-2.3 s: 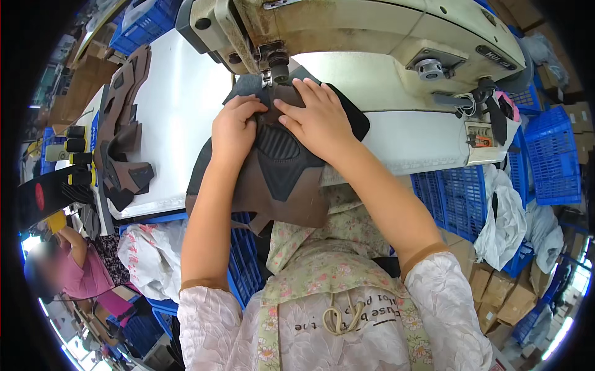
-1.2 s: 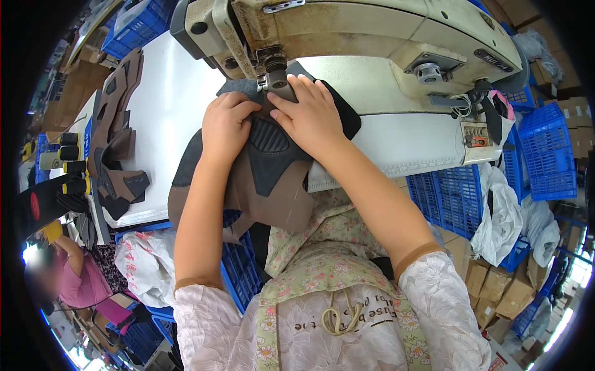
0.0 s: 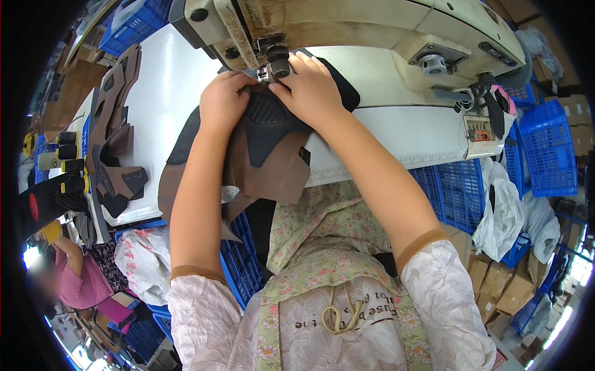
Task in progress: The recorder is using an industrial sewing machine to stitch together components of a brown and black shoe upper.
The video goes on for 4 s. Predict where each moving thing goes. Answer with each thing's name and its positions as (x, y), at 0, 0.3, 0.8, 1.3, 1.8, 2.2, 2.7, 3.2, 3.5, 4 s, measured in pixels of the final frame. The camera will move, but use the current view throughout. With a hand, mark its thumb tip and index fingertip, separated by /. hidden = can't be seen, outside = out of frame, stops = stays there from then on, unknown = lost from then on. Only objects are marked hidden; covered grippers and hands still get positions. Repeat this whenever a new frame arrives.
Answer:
brown and black shoe upper: (264, 128) (262, 123) (261, 122) (292, 130) (303, 123) (315, 105) (320, 105) (323, 100) (318, 102) (325, 103)
left hand: (244, 90)/(252, 81) (242, 91)/(250, 81) (231, 93)/(239, 74) (246, 103)/(242, 94) (228, 106)/(239, 85) (222, 111)/(246, 89) (235, 106)/(251, 93) (229, 107)/(250, 92) (230, 99)/(247, 88) (230, 99)/(245, 87)
right hand: (272, 89)/(276, 70) (271, 86)/(280, 72) (273, 84)/(284, 69) (292, 89)/(297, 66) (298, 101)/(304, 85) (246, 129)/(249, 116) (254, 136)/(254, 125) (264, 138)/(260, 131) (256, 135)/(254, 132) (259, 132)/(249, 124)

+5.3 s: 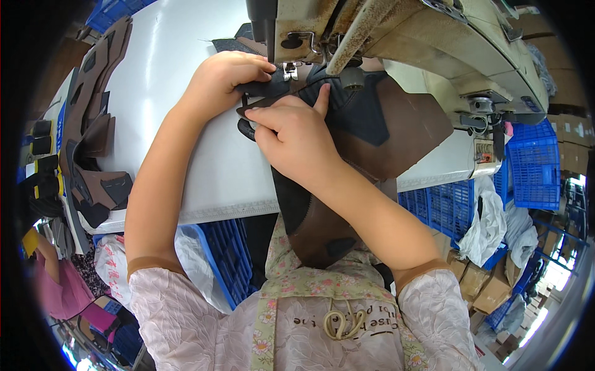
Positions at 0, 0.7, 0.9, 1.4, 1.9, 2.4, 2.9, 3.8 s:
brown and black shoe upper: (349, 125) (347, 123) (346, 123) (342, 115) (342, 113) (340, 111) (335, 112) (337, 119)
left hand: (240, 83)/(260, 77) (238, 82)/(260, 73) (239, 81)/(259, 72) (240, 81)/(261, 72) (242, 77)/(262, 69) (244, 69)/(267, 58) (241, 70)/(260, 59) (246, 71)/(272, 58)
right hand: (262, 127)/(250, 118) (256, 120)/(247, 114) (257, 119)/(248, 112) (266, 150)/(254, 129) (265, 142)/(254, 124) (260, 131)/(250, 115) unknown

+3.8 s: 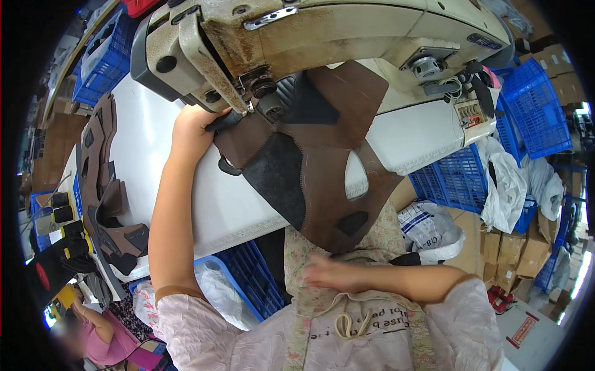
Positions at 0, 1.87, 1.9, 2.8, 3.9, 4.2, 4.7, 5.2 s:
brown and black shoe upper: (307, 134) (273, 116) (274, 116) (272, 117) (278, 102) (277, 102) (269, 108) (266, 111)
left hand: (216, 119)/(231, 102) (226, 154)/(235, 123) (225, 154)/(235, 123) (224, 152)/(233, 125) (236, 153)/(250, 121) (238, 145)/(251, 116) (233, 146)/(246, 118) (225, 147)/(245, 117)
right hand: (306, 274)/(300, 264) (446, 105)/(458, 89) (478, 92)/(494, 80) (526, 36)/(527, 35) (282, 139)/(267, 130) (282, 137)/(266, 128) stops

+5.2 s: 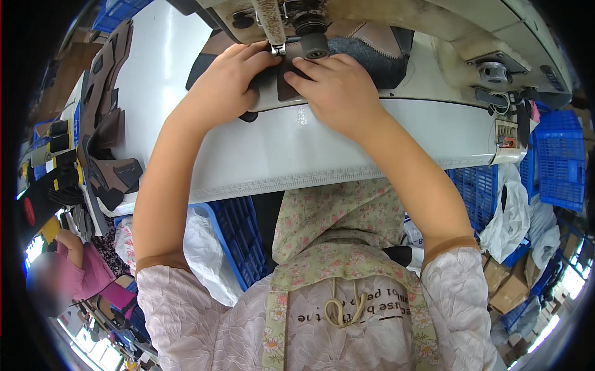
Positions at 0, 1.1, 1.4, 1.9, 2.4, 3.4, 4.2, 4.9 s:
left hand: (244, 86)/(275, 59) (241, 88)/(276, 64) (245, 86)/(277, 61) (243, 86)/(276, 61) (240, 87)/(273, 62) (243, 89)/(274, 63) (253, 95)/(273, 73) (258, 86)/(267, 63)
right hand: (307, 89)/(293, 76) (311, 93)/(295, 80) (315, 89)/(297, 76) (312, 93)/(297, 79) (309, 93)/(296, 79) (306, 97)/(295, 79) (316, 98)/(299, 85) (317, 83)/(301, 74)

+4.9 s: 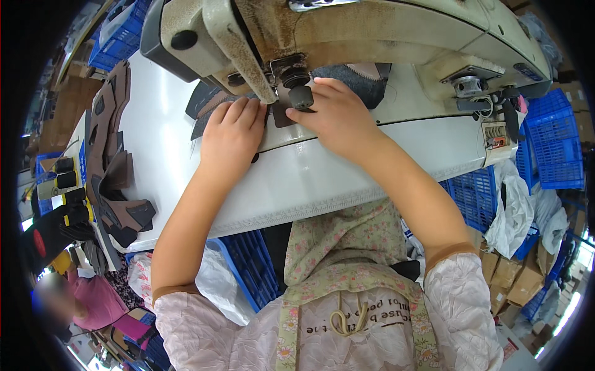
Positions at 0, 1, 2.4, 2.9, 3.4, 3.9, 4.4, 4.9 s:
brown and black shoe upper: (288, 91) (287, 87) (279, 87) (284, 80) stops
left hand: (256, 127)/(261, 104) (249, 130)/(263, 108) (251, 121)/(262, 110) (245, 109)/(255, 103) (253, 104)/(258, 100) (253, 106)/(259, 101) (251, 106)/(259, 100) (247, 108)/(257, 100)
right hand: (308, 119)/(293, 112) (298, 107)/(296, 102) (295, 99)/(296, 95) (296, 95)/(293, 87) (287, 94)/(298, 92) stops

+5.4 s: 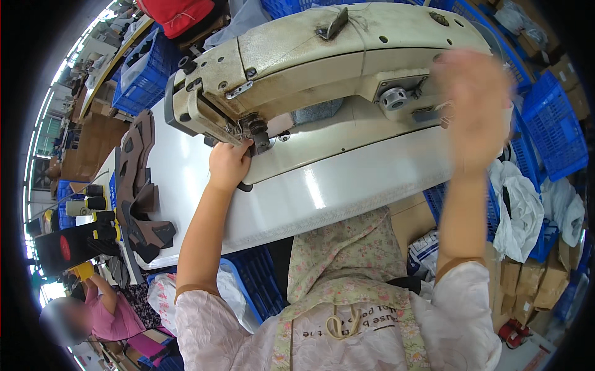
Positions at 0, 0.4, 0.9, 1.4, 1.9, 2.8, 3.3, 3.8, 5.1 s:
brown and black shoe upper: (277, 125) (277, 123) (280, 122) (272, 118) (271, 119) (217, 113) (200, 122) (179, 135) (178, 135)
orange thread snips: (475, 145) (475, 145) (475, 145) (475, 145) (478, 143) (247, 148) (272, 196) (239, 175) (234, 170)
left hand: (242, 153)/(250, 141) (243, 153)/(250, 140) (246, 150)/(253, 137) (240, 146)/(240, 139) (240, 148)/(243, 138) (269, 149)/(260, 129) (228, 159)/(223, 140) (212, 171)/(180, 146) (216, 167)/(171, 150)
right hand: (452, 94)/(442, 77) (492, 54)/(495, 52) (490, 78)/(494, 77) (485, 99)/(486, 92) (476, 147)/(478, 142) (222, 151)/(232, 112) (260, 201)/(257, 184) (232, 161)/(227, 171) (229, 153)/(222, 160)

